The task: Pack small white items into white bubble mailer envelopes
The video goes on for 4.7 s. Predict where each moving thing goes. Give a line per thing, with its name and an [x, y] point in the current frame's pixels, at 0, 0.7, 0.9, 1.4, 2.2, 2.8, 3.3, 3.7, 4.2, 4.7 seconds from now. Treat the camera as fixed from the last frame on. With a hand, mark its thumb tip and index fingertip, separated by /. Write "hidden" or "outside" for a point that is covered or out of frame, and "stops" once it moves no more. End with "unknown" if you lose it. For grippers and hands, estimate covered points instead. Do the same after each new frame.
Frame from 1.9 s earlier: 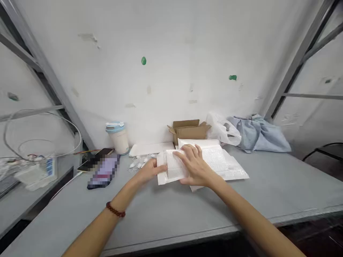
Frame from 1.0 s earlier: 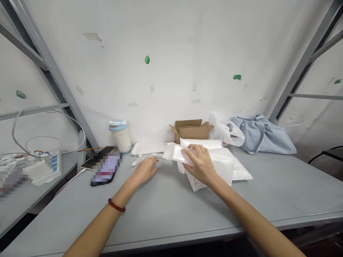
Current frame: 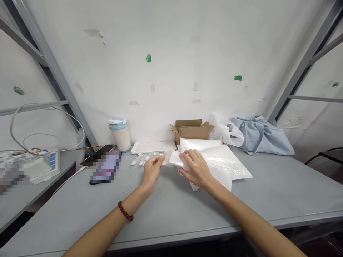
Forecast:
white bubble mailer: [201, 167] [202, 165] [202, 165] [201, 164] [200, 167] [199, 167] [192, 158] [231, 167] [212, 161] [197, 186]
small white wrapped item: hidden [152, 161] [154, 162] [154, 150] [166, 155] hidden hidden hidden hidden hidden
small white wrapped item: [135, 162] [135, 162] [135, 162] [135, 162] [135, 162] [135, 162] [137, 160] [139, 160] [142, 143] [142, 168]
left hand: [166, 156]/[166, 161] [152, 163]/[155, 157] [155, 165]/[158, 155] [153, 145]/[146, 146] [166, 154]/[166, 156] [156, 149]/[162, 153] [136, 162]/[137, 161] [138, 162]/[138, 162] [146, 144]/[147, 142] [131, 165]/[141, 162]
right hand: [182, 165]/[180, 158] [183, 161]/[182, 154] [182, 161]/[183, 154] [183, 161]/[183, 153] [181, 164]/[180, 157] [181, 164]/[180, 156] [190, 164]/[191, 152] [221, 173]/[244, 156] [220, 181]/[233, 158] [193, 176]/[195, 164]

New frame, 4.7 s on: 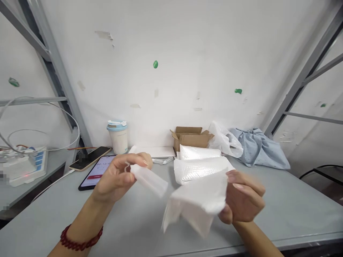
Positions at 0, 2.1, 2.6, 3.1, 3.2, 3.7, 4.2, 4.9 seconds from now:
white bubble mailer: [198, 199] [216, 190] [193, 154] [186, 163] [187, 164] [193, 164] [198, 159] [200, 155]
small white wrapped item: [148, 179] [211, 218] [167, 146] hidden hidden hidden hidden hidden
left hand: [135, 174]/[144, 170] [181, 226]/[200, 209] [166, 144]/[166, 143] [172, 166]/[168, 165] [174, 168]/[170, 165] [167, 155]/[166, 161] [173, 161]/[176, 164] [164, 149]/[163, 151]
right hand: [194, 188]/[196, 175] [227, 185]/[238, 166] [190, 157]/[187, 146] [184, 168]/[180, 156] [185, 167]/[177, 159] [186, 164]/[177, 160] [188, 161]/[185, 158] [194, 158]/[198, 151]

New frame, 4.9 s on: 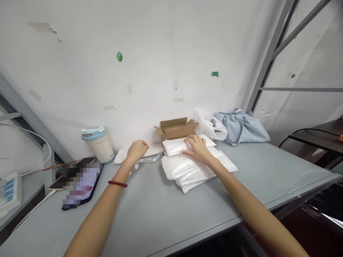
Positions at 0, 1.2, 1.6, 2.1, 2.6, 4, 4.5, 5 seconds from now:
white bubble mailer: [188, 145] [181, 148] stops
white bubble mailer: [141, 151] [134, 141] [134, 139] [166, 146] [167, 160] [181, 154] [183, 163] [186, 167]
small white wrapped item: hidden hidden hidden [129, 171] hidden [128, 168] [142, 163] [152, 169]
left hand: [150, 147]/[150, 149] [132, 144]/[136, 144] [141, 141]/[148, 139] [132, 153]/[132, 150] [142, 162]/[142, 162] [129, 171]/[127, 169] [146, 163]/[144, 161] [156, 171]/[159, 163]
right hand: [180, 150]/[184, 142] [177, 149]/[178, 143] [175, 157]/[169, 147] [186, 149]/[179, 152] [173, 167]/[166, 160] [177, 163]/[170, 146] [171, 172]/[163, 160] [170, 176]/[160, 163]

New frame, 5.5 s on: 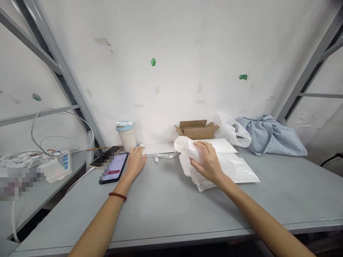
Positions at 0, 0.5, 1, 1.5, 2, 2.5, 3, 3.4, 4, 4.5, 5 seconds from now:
white bubble mailer: [203, 160] [205, 164] [206, 170] [200, 168] [197, 168] [187, 157] [191, 157] [193, 158] [195, 162] [199, 157] [209, 157]
small white wrapped item: [143, 151] [151, 149] [171, 164] hidden hidden hidden hidden hidden hidden hidden hidden
left hand: [145, 154]/[146, 149] [150, 148]/[149, 148] [175, 162]/[178, 163] [176, 165]/[175, 169] [178, 172]/[172, 176] [182, 172]/[179, 180] [179, 166]/[179, 165] [177, 165]/[178, 164] [176, 166]/[174, 172] [170, 156]/[174, 166] [181, 171]/[184, 163]
right hand: [193, 157]/[193, 144] [191, 166]/[185, 155] [188, 172]/[180, 161] [187, 173]/[180, 160] [185, 174]/[178, 166] [189, 167]/[178, 161] [189, 165]/[176, 159] [188, 165]/[177, 159] [181, 175]/[171, 171] [189, 163]/[181, 158] [184, 172]/[185, 174]

